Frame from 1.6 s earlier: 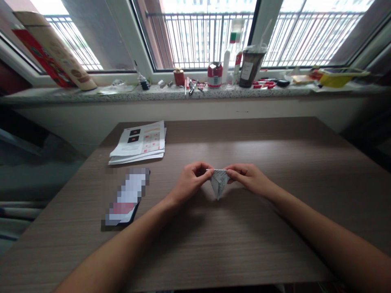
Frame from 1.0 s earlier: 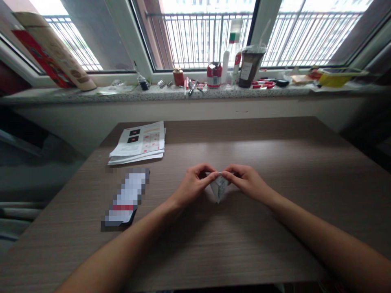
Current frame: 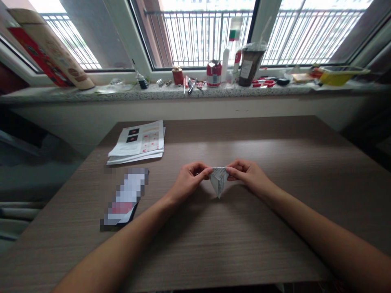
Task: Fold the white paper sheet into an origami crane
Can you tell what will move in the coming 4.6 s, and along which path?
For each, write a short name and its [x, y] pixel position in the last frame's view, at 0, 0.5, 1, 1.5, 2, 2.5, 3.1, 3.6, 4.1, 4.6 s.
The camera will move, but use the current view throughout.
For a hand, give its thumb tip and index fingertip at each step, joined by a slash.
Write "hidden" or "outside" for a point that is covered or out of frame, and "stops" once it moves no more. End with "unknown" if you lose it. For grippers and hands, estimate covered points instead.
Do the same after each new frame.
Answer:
folded white printed paper: [219, 179] [216, 179] [217, 178] [217, 174] [218, 174] [218, 174] [218, 177] [218, 178] [219, 179] [213, 168]
left hand: [213, 170]/[212, 174] [212, 170]/[212, 169] [213, 173]/[209, 166] [213, 173]/[213, 166] [213, 173]/[214, 163] [214, 173]/[215, 163] [213, 172]/[216, 165] [215, 172]/[216, 169] [216, 173]/[215, 171] [219, 179]/[218, 169]
right hand: [226, 170]/[227, 172] [225, 172]/[222, 167] [227, 167]/[224, 171] [228, 172]/[230, 165] [228, 171]/[226, 165] [226, 173]/[224, 164] [225, 171]/[223, 166] [225, 171]/[223, 168] [224, 171]/[223, 169] [224, 173]/[218, 163]

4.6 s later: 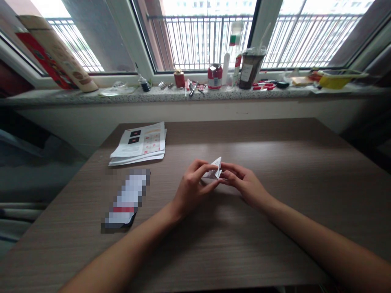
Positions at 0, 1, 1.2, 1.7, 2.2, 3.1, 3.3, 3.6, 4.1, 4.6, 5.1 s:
folded white printed paper: [214, 170] [217, 180] [219, 180] [219, 182] [221, 185] [220, 189] stops
left hand: [220, 181]/[219, 171] [215, 171]/[213, 170] [214, 172]/[214, 170] [217, 173]/[216, 176] [220, 175]/[218, 176] stops
right hand: [225, 174]/[219, 165] [224, 171]/[221, 175] [225, 172]/[223, 175] [223, 173]/[221, 176] [222, 175]/[222, 179] [222, 176]/[223, 184] [222, 175]/[223, 184] [223, 175]/[224, 186] [222, 175]/[223, 184] [222, 176]/[223, 185] [220, 176]/[220, 182]

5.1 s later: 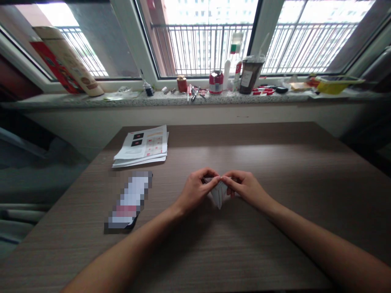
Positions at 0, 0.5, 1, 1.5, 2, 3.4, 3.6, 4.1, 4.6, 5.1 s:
left hand: [221, 178]/[219, 180] [216, 173]/[215, 177] [216, 174]/[214, 177] [223, 180]/[220, 181] [217, 176]/[215, 178] [215, 184]/[218, 176] [216, 184]/[218, 176] [216, 184]/[218, 175] [217, 186]/[219, 175] [218, 187]/[219, 175]
right hand: [221, 179]/[222, 185] [227, 174]/[227, 182] [228, 174]/[229, 183] [223, 179]/[224, 184] [224, 180]/[221, 175] [229, 174]/[227, 174] [227, 176]/[224, 172] [225, 180]/[221, 176] stops

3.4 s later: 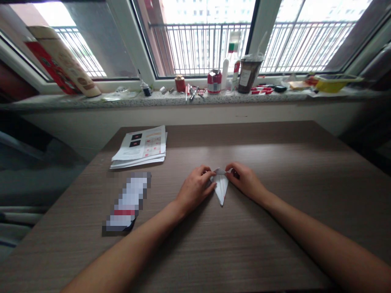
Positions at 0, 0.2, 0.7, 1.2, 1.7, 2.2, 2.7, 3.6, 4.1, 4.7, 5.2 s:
left hand: [214, 184]/[218, 176] [215, 184]/[218, 176] [215, 184]/[217, 175] [217, 187]/[218, 175] [218, 187]/[218, 176] [213, 184]/[213, 182] [214, 184]/[216, 181] [215, 190]/[217, 180] [213, 187]/[219, 180] [218, 201]/[222, 185] [216, 198]/[221, 188]
right hand: [228, 174]/[226, 174] [226, 176]/[223, 172] [225, 180]/[220, 176] [224, 182]/[219, 175] [224, 182]/[219, 176] [224, 181]/[218, 176] [224, 181]/[218, 176] [228, 176]/[230, 180] [229, 184]/[227, 183] [229, 183]/[226, 184] [231, 187]/[224, 186]

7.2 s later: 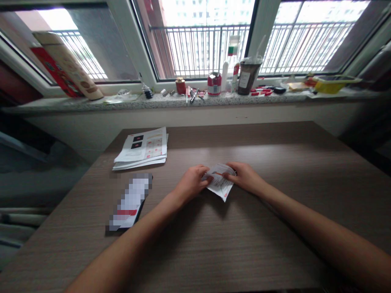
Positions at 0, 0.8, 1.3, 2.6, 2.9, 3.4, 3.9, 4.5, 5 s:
folded white printed paper: [221, 181] [220, 179] [220, 182] [222, 189] [222, 191] [223, 192] [220, 197] [221, 200] [219, 192]
left hand: [211, 177]/[212, 179] [213, 181]/[214, 175] [209, 171]/[208, 169] [211, 185]/[212, 184] [214, 192]/[215, 188] [215, 184]/[216, 183] [217, 184]/[219, 185] [220, 183]/[218, 185] [215, 176]/[213, 180]
right hand: [224, 175]/[223, 175] [221, 179]/[221, 169] [219, 180]/[218, 168] [229, 184]/[225, 180] [228, 189]/[226, 183] [228, 187]/[227, 185] [226, 188]/[227, 184] [225, 186]/[225, 188] [230, 179]/[231, 182]

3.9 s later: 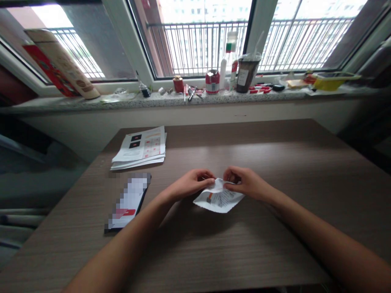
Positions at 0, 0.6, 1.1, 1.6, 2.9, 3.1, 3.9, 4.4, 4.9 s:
folded white printed paper: [219, 196] [220, 198] [218, 191] [223, 196] [223, 181] [224, 186] [218, 178] [219, 182] [218, 196]
left hand: [216, 183]/[218, 184] [219, 181]/[217, 184] [214, 175]/[211, 179] [218, 181]/[215, 185] [211, 179]/[209, 172] [214, 183]/[216, 176] [217, 184]/[208, 179] [219, 189]/[217, 176] [218, 181]/[216, 183]
right hand: [225, 187]/[226, 183] [223, 185]/[224, 187] [229, 178]/[230, 181] [231, 174]/[231, 179] [230, 176]/[227, 178] [227, 176]/[225, 179] [226, 186]/[228, 184] [227, 181]/[230, 185] [223, 182]/[223, 185]

